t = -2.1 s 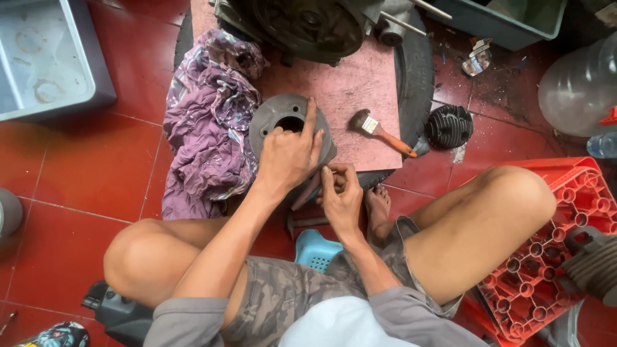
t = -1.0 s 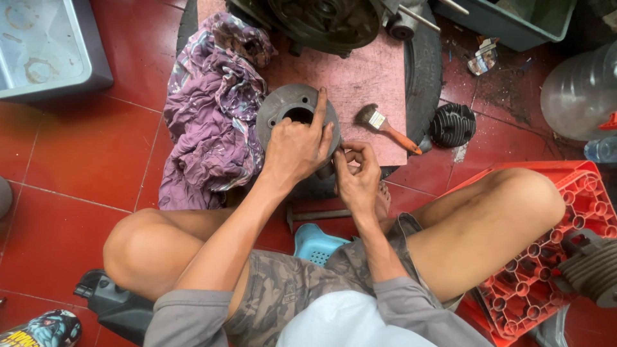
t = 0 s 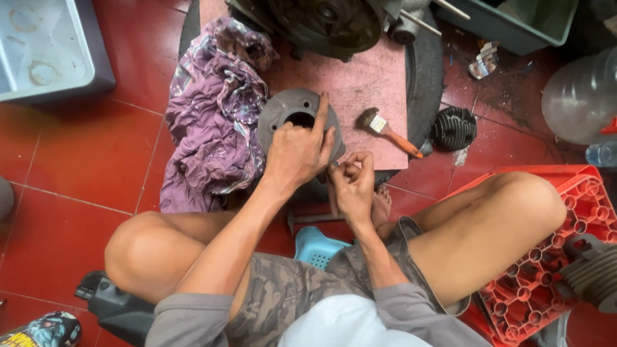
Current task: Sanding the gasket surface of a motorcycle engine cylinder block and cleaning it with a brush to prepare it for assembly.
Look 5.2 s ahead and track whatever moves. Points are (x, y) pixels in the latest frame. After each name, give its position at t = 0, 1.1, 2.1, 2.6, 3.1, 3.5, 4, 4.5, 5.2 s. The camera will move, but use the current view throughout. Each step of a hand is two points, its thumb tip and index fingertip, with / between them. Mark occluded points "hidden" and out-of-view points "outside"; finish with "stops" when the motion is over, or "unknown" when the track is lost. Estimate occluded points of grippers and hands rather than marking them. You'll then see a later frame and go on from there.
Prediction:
folded sandpaper strip: (333, 193) (334, 169) (331, 196) (338, 181) (340, 173) (342, 167) (348, 160) (348, 166) (343, 141)
right hand: (334, 166)/(351, 161) (329, 171)/(348, 156) (332, 165)/(348, 166) (344, 146)/(354, 156) (346, 145)/(351, 157) (343, 128)/(351, 134) (341, 123)/(349, 122) (342, 136)/(355, 139) (335, 104)/(348, 108)

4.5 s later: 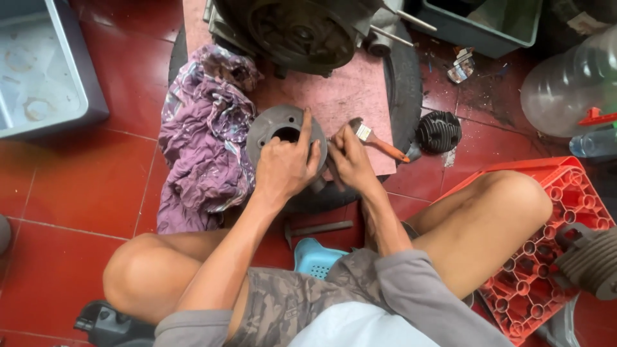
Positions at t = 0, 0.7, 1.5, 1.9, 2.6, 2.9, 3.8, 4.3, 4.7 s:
folded sandpaper strip: (335, 173) (328, 151) (331, 174) (334, 181) (333, 188) (327, 194) (333, 178) (337, 174) (329, 188)
right hand: (327, 145)/(339, 148) (318, 116)/(331, 119) (327, 147)/(339, 154) (326, 148)/(335, 155) (330, 156)/(341, 163) (325, 161)/(334, 171) (326, 147)/(335, 149) (329, 145)/(340, 146) (328, 150)/(336, 162)

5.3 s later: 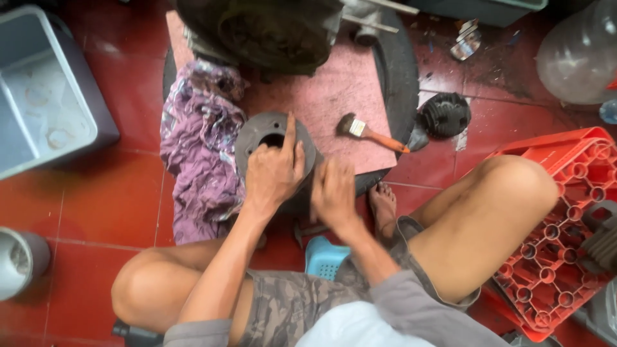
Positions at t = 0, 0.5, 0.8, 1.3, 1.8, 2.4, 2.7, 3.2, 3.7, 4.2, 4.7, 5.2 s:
folded sandpaper strip: (313, 204) (313, 215) (310, 216) (358, 183) (333, 150) stops
orange-handled paintbrush: (372, 135) (372, 135) (372, 135) (372, 135) (368, 135) (334, 151) (336, 160) (342, 179) (359, 169) (339, 171) (335, 197) (327, 207)
right hand: (319, 167)/(321, 170) (313, 181)/(319, 189) (310, 180)/(316, 190) (367, 157)/(384, 161) (364, 147)/(379, 130) (339, 157)/(335, 137) (342, 169)/(338, 150) (347, 186)/(343, 179) (358, 176)/(359, 163) (341, 181)/(339, 157) (321, 175)/(326, 156) (314, 188)/(318, 170)

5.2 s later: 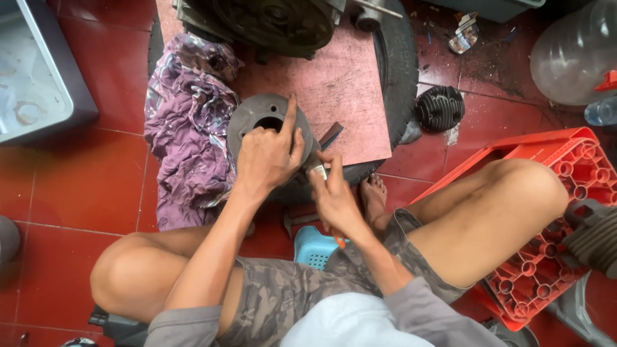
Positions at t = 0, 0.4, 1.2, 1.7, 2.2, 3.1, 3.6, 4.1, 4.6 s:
orange-handled paintbrush: (324, 195) (324, 209) (344, 185) (340, 158) (341, 172) (312, 207) (342, 174) stops
left hand: (297, 132)/(295, 95) (297, 133)/(295, 97) (296, 131)/(296, 95) (298, 132)/(297, 94) (295, 134)/(295, 97) (298, 134)/(299, 98) (297, 134)/(293, 92) (298, 133)/(285, 88) (297, 137)/(279, 88)
right hand: (312, 174)/(317, 156) (300, 204)/(301, 184) (337, 156)/(342, 138) (318, 129)/(319, 114) (315, 146)/(316, 135) (306, 171)/(309, 167) (366, 133)/(360, 127) (318, 147)/(324, 139) (316, 144)/(319, 139)

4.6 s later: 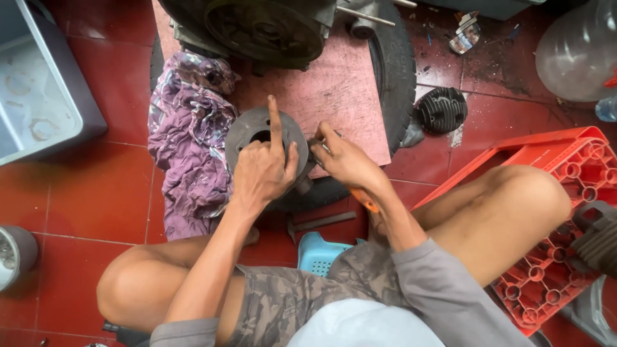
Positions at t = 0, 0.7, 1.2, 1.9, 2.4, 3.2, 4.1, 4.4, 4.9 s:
orange-handled paintbrush: (342, 175) (324, 218) (353, 203) (379, 169) (359, 140) (183, 125) (170, 152) (163, 115) (338, 71)
purple patterned cloth: (191, 143) (191, 143) (191, 143) (191, 143) (192, 155) (168, 173) (175, 153) (158, 183) (185, 153)
left hand: (293, 144)/(272, 98) (285, 139)/(275, 97) (233, 112)/(250, 112) (323, 198)/(312, 199) (231, 186)/(210, 200) (160, 155)/(168, 157) (105, 150)/(97, 145) (170, 162)/(133, 119) (154, 149)/(153, 132)
right hand: (313, 151)/(315, 145) (300, 187)/(303, 162) (340, 175)/(340, 153) (378, 179)/(365, 172) (344, 142)/(331, 132) (159, 129)/(161, 131) (167, 178)/(177, 167) (138, 121)/(150, 135) (329, 91)/(346, 71)

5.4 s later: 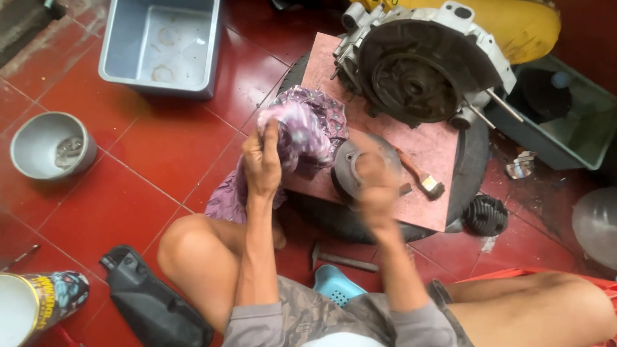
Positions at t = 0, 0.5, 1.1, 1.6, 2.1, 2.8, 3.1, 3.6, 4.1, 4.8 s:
gray metal cylinder block: (359, 166) (359, 166) (359, 166) (359, 166) (359, 166) (359, 166) (359, 166) (359, 166) (359, 166) (374, 176)
orange-handled paintbrush: (418, 173) (418, 173) (418, 173) (418, 173) (418, 173) (444, 154) (333, 190) (360, 211) (406, 212) (415, 180)
purple patterned cloth: (289, 140) (270, 147) (273, 150) (295, 132) (299, 148) (281, 157) stops
left hand: (273, 128)/(284, 140) (288, 144)/(302, 151) (278, 155)/(285, 145) (254, 124)/(270, 135) (239, 117)/(241, 128) (312, 155)/(306, 144) (306, 155)/(304, 147) (306, 152)/(305, 148) (312, 150)/(306, 145) (360, 161)/(362, 139)
right hand: (367, 176)/(359, 170) (320, 65)/(322, 36) (313, 50)/(318, 21) (265, 147)/(269, 137) (308, 222)/(292, 196) (416, 148)/(428, 132) (325, 199)/(337, 200) (353, 216)/(353, 216) (403, 217)/(399, 214) (418, 196)/(407, 188)

